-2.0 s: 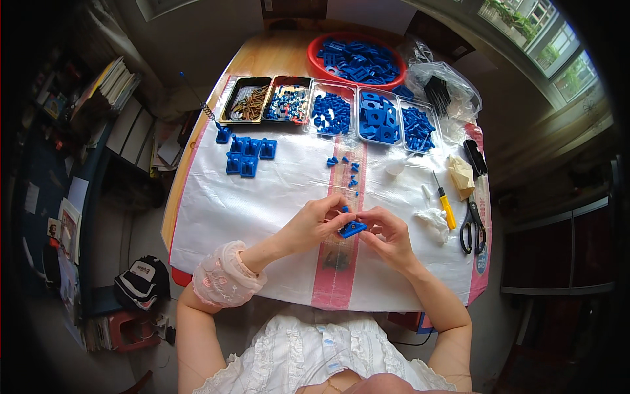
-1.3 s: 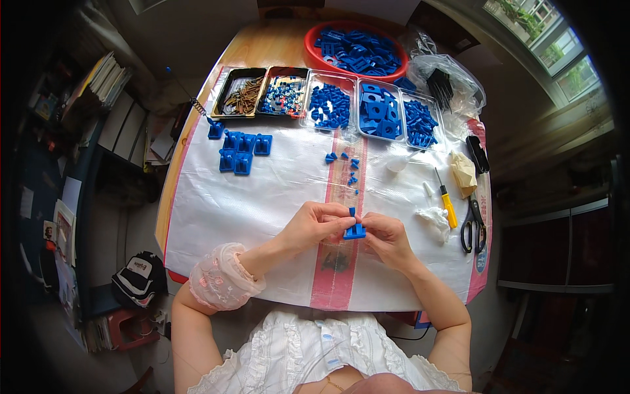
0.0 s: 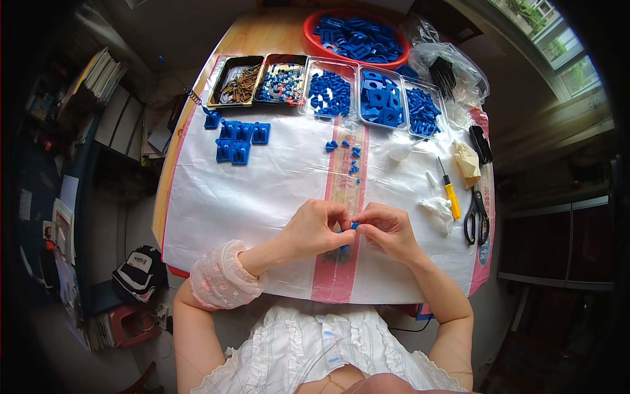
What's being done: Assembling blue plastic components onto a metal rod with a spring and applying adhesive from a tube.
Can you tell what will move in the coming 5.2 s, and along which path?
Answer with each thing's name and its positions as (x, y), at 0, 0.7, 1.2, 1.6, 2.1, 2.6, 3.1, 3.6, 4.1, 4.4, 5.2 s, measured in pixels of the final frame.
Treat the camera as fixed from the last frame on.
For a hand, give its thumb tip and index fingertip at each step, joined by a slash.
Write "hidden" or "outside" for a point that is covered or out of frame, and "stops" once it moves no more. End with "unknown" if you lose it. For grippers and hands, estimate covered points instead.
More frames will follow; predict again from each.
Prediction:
blue plastic base with swivel peg: (348, 237) (354, 240) (350, 238) (350, 237) (334, 195) stops
left hand: (352, 233)/(344, 232) (356, 231)/(357, 227) (355, 225)/(361, 229) (355, 226)/(359, 228) (331, 189)/(337, 183) (329, 192)/(337, 188) (332, 200)/(339, 188) (328, 199)/(331, 183) stops
right hand: (360, 228)/(355, 222) (363, 225)/(359, 217) (364, 223)/(357, 212) (363, 225)/(358, 212) (362, 221)/(357, 212) (370, 216)/(365, 205) (403, 217)/(402, 209) (337, 193)/(337, 183) (336, 191)/(337, 186) (336, 191)/(338, 187) (347, 191)/(349, 174)

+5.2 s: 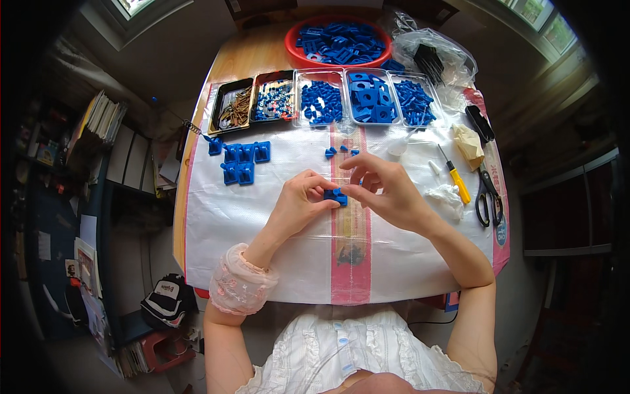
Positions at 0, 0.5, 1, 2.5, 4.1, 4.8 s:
black metal rod with spring coil: hidden hidden hidden hidden (417, 150) (297, 146)
left hand: (336, 204)/(337, 188) (329, 202)/(332, 186) (325, 202)/(329, 186) (329, 193)/(325, 173) (316, 176)/(319, 169) (317, 178)/(320, 162)
right hand: (348, 194)/(348, 177) (555, 247)/(495, 256) (547, 290)/(493, 296) (441, 64)/(443, 64) (452, 186)/(451, 191) (328, 182)/(328, 183)

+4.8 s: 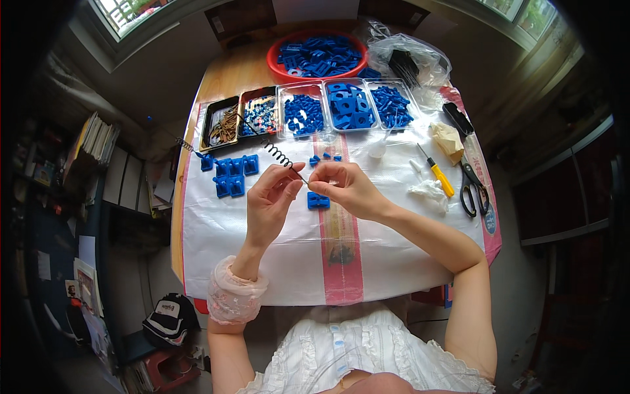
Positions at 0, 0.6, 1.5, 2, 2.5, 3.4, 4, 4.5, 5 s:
black metal rod with spring coil: (280, 156) (319, 151) (317, 172) (317, 165) (323, 157) (316, 173) (348, 136) (336, 183) (340, 190)
left hand: (300, 183)/(302, 169) (316, 204)/(315, 185) (319, 205)/(318, 190) (320, 204)/(317, 192) (318, 206)/(316, 192) (318, 205)/(316, 192) (318, 206)/(318, 191) (323, 201)/(319, 178) (329, 199)/(332, 186)
right hand: (311, 187)/(311, 188) (319, 187)/(322, 181) (319, 195)/(323, 187) (319, 193)/(324, 186) (321, 189)/(323, 183) (318, 194)/(318, 188) (331, 176)/(335, 170) (376, 191)/(379, 188) (379, 229)/(383, 227)

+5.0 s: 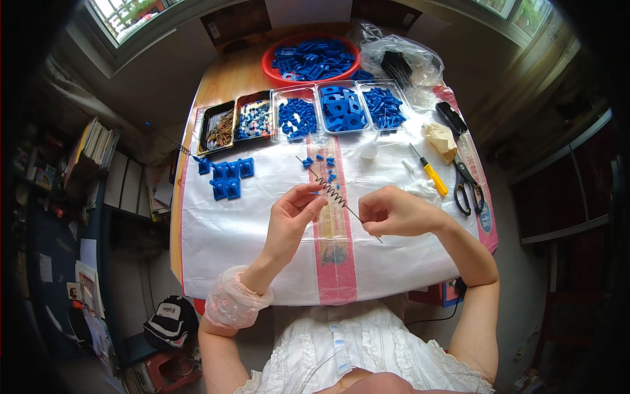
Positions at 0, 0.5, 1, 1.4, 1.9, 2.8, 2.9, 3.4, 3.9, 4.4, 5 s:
black metal rod with spring coil: (331, 191) (321, 188) (285, 174) (287, 177) (281, 178) (288, 182) stops
small white glue bottle: (369, 152) (369, 152) (383, 151) (412, 155) (416, 161) (418, 167) stops
left hand: (321, 200)/(323, 187) (321, 190)/(323, 184) (283, 173)/(286, 171) (285, 175)/(288, 173) (281, 178)/(283, 175) (286, 181)/(287, 179) stops
right hand: (370, 228)/(374, 226) (375, 194)/(379, 187) (367, 157)/(378, 147) (408, 159)/(411, 152) (426, 154)/(417, 157) (423, 157)/(422, 165) stops

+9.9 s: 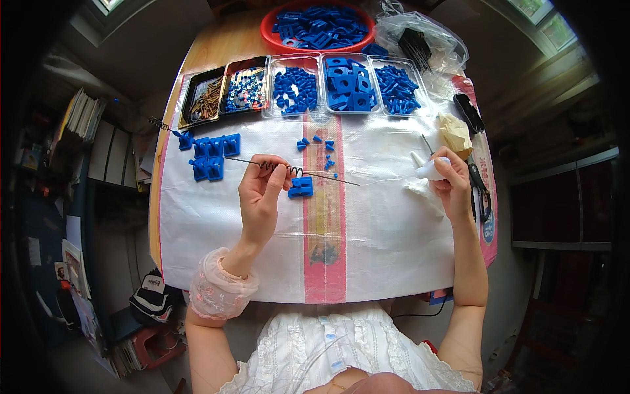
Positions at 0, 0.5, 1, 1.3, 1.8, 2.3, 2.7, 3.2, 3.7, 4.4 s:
black metal rod with spring coil: hidden hidden hidden (282, 169) (281, 174) (308, 173) (348, 153) (357, 138) (360, 139) (382, 154)
small white glue bottle: (433, 169) (433, 169) (433, 169) (434, 168) (450, 149) (449, 151) (427, 136) (400, 142) stops

